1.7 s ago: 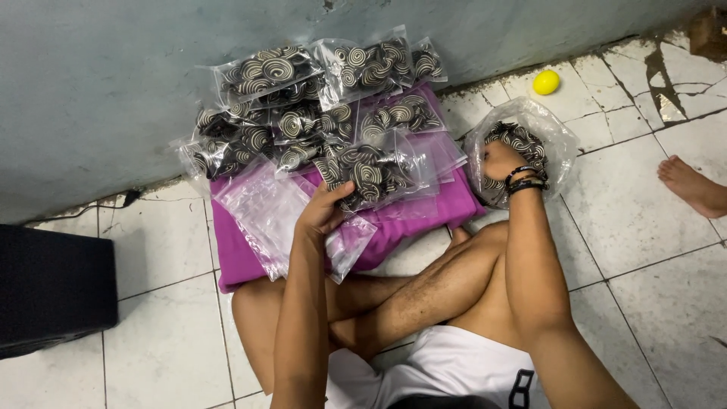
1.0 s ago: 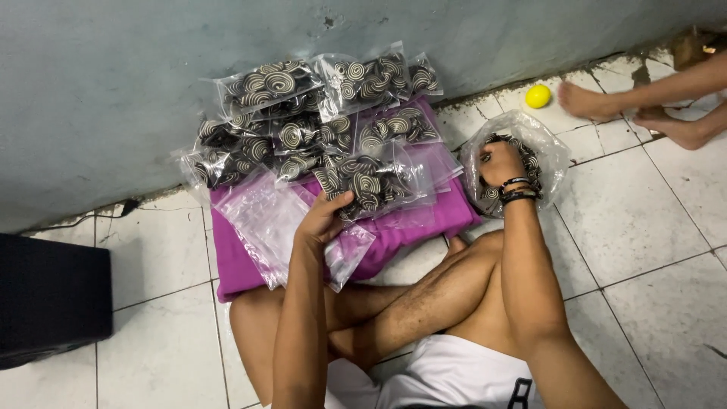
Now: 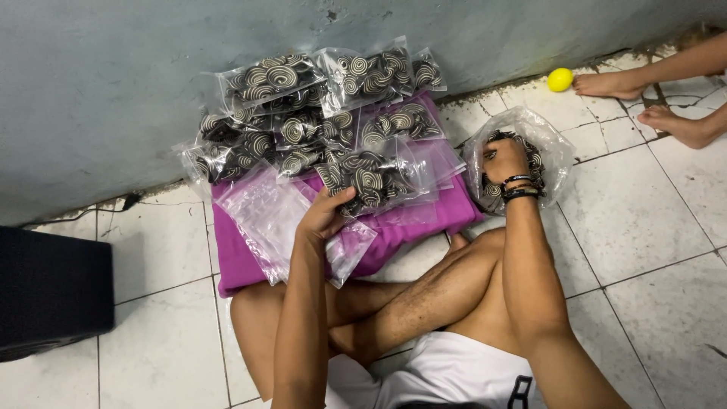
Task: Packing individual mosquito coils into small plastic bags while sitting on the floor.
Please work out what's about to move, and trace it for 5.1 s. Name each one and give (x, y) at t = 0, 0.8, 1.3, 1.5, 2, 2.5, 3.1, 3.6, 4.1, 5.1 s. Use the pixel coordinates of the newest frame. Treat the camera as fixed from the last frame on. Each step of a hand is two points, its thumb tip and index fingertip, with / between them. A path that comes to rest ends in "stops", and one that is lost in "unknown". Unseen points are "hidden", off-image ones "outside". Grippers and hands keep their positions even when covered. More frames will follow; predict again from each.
black spiral mosquito coil: (491, 153) (504, 147) (428, 158) (405, 166) hidden hidden hidden hidden hidden hidden
right hand: (489, 160)/(484, 156) (503, 158)/(501, 154) (417, 158)/(410, 148) (405, 166)/(396, 141) (408, 165)/(406, 158) (423, 146)/(420, 142) (471, 163)/(473, 166) (467, 165)/(470, 170) (486, 168)/(486, 168) (476, 134)/(479, 125)

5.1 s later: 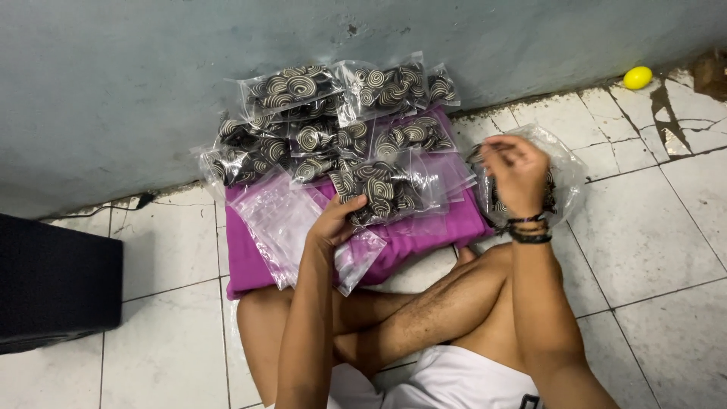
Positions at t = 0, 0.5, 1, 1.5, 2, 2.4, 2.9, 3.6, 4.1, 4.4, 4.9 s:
clear zip bag filled with coils: (385, 190) (382, 190) (379, 192) (377, 195) (376, 190) (369, 184) (375, 185) (376, 190) (376, 190) (378, 187) (392, 195)
black spiral mosquito coil: (477, 155) (424, 170) hidden hidden hidden hidden hidden hidden hidden hidden hidden
left hand: (359, 205)/(361, 192) (359, 207)/(360, 192) (362, 203)/(362, 187) (359, 209)/(359, 194) (357, 200)/(358, 184) (353, 200)/(352, 184) (354, 205)/(353, 186) (350, 215)/(349, 196) (355, 211)/(353, 190) (344, 201)/(339, 207) (345, 207)/(354, 170)
right hand: (487, 149)/(489, 140) (422, 162)/(423, 154) (418, 179)/(402, 167) (411, 183)/(406, 166) (410, 179)/(429, 147) (408, 188)/(431, 148) (416, 197)/(430, 166) (415, 190)/(434, 173) (414, 187)/(435, 180) (420, 181)/(441, 183) (380, 161)/(388, 159)

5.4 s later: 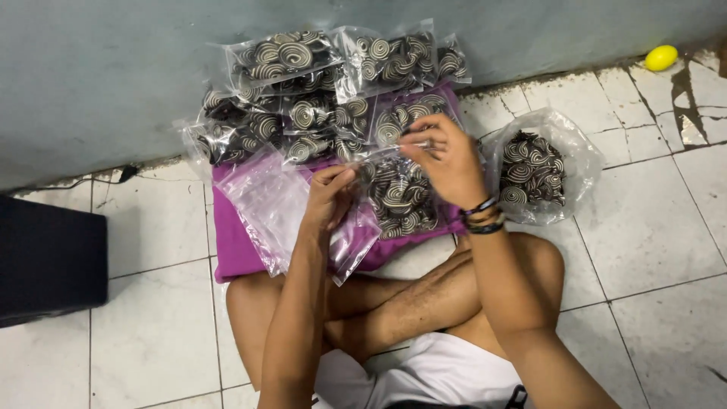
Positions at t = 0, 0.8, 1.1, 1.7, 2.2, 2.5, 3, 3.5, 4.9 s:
clear zip bag filled with coils: (401, 195) (417, 192) (419, 193) (419, 198) (421, 199) (424, 202) (427, 209) (428, 214) (425, 223)
left hand: (358, 182)/(358, 165) (379, 161)/(374, 155) (382, 162)/(376, 157) (398, 172)/(388, 165) (388, 168)/(383, 168) (393, 178)/(389, 173) (404, 182)/(400, 176) (408, 185)/(413, 181) (403, 193)/(390, 197)
right hand: (403, 150)/(413, 141) (430, 144)/(439, 129) (433, 148)/(442, 130) (446, 166)/(450, 145) (450, 165)/(457, 146) (452, 166)/(459, 140) (441, 178)/(446, 160) (432, 181)/(439, 165) (431, 191)/(432, 187)

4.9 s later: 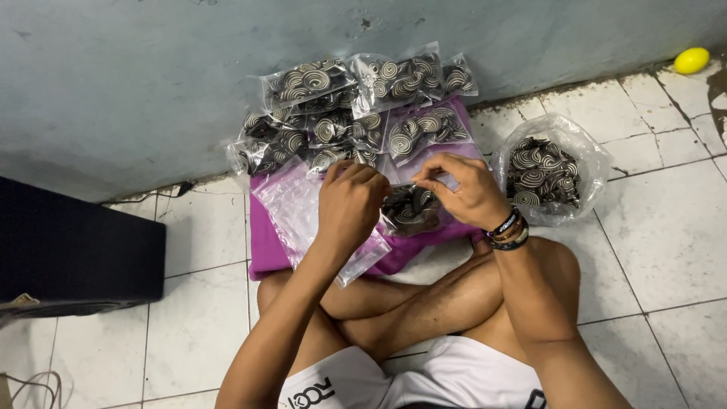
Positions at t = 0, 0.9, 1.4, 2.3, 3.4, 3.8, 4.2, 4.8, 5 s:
clear zip bag filled with coils: (410, 209) (406, 215) (295, 189) (308, 133) (302, 152) stops
empty clear zip bag: hidden (421, 174) (421, 174) (421, 174) (421, 174) (414, 181) (395, 191) (438, 147) (462, 138)
small stack of empty clear bags: hidden (402, 192) (402, 192) (402, 192) (402, 192) (402, 192) (403, 212) (422, 213) (421, 213)
left hand: (394, 184)/(384, 190) (398, 247)/(379, 190) (325, 200)/(289, 199) (323, 147)/(308, 150) (315, 180)/(309, 184) (342, 199)/(340, 201) (372, 213)/(366, 207) (398, 235)/(384, 217) (383, 219)/(382, 213)
right hand: (418, 181)/(418, 177) (431, 182)/(454, 190) (454, 140)/(476, 117) (446, 153)/(444, 139) (419, 203)/(416, 170) (417, 187)/(412, 186) (417, 164)/(411, 164) (480, 129)/(483, 124) (500, 122)/(504, 117)

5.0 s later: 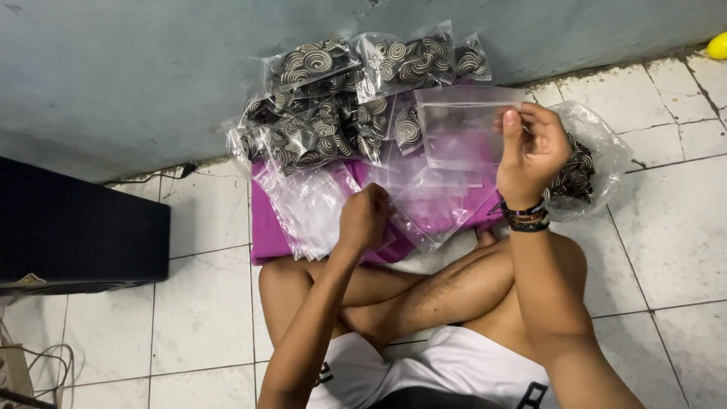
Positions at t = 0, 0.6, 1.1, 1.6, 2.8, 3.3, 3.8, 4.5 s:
empty clear zip bag: (468, 128) (473, 121) (455, 120) (439, 123) (406, 150) (419, 169) (414, 183) (407, 177)
small stack of empty clear bags: (425, 204) (415, 189) (410, 179) (419, 185) (435, 177) stops
left hand: (386, 208)/(385, 203) (431, 224)/(410, 191) (418, 193)/(407, 167) (407, 186)/(407, 173) (441, 197)/(380, 130) (442, 203)/(388, 126) (437, 214)/(409, 158) (433, 205)/(411, 162)
right hand: (511, 110)/(516, 105) (521, 100)/(526, 96) (502, 106)/(509, 100) (480, 111)/(511, 80) (433, 155)/(434, 134) (439, 166)/(435, 156) (427, 187)/(422, 172) (430, 180)/(425, 171)

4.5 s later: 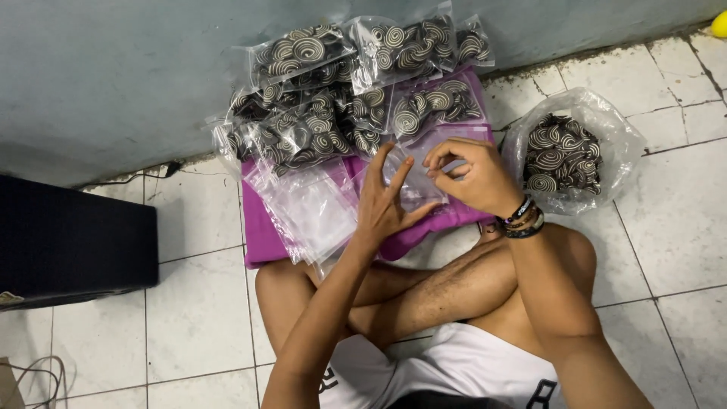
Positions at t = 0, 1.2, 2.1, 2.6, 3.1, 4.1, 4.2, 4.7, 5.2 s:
empty clear zip bag: (411, 176) (422, 182) (426, 160) (436, 151) (440, 159) (444, 150) (445, 150) (442, 154) (438, 153)
left hand: (437, 201)/(414, 158) (439, 200)/(424, 171) (421, 176)/(381, 150) (402, 171)/(380, 141) (393, 162)/(378, 142) (391, 157)/(381, 144) (393, 157)/(383, 144) (389, 149)/(384, 147) (384, 152)/(373, 134)
right hand: (434, 176)/(429, 167) (442, 188)/(448, 165) (454, 170)/(451, 158) (460, 168)/(471, 130) (462, 182)/(461, 126) (472, 171)/(475, 139) (475, 168)/(476, 136) (485, 166)/(474, 139) (482, 167)/(473, 145)

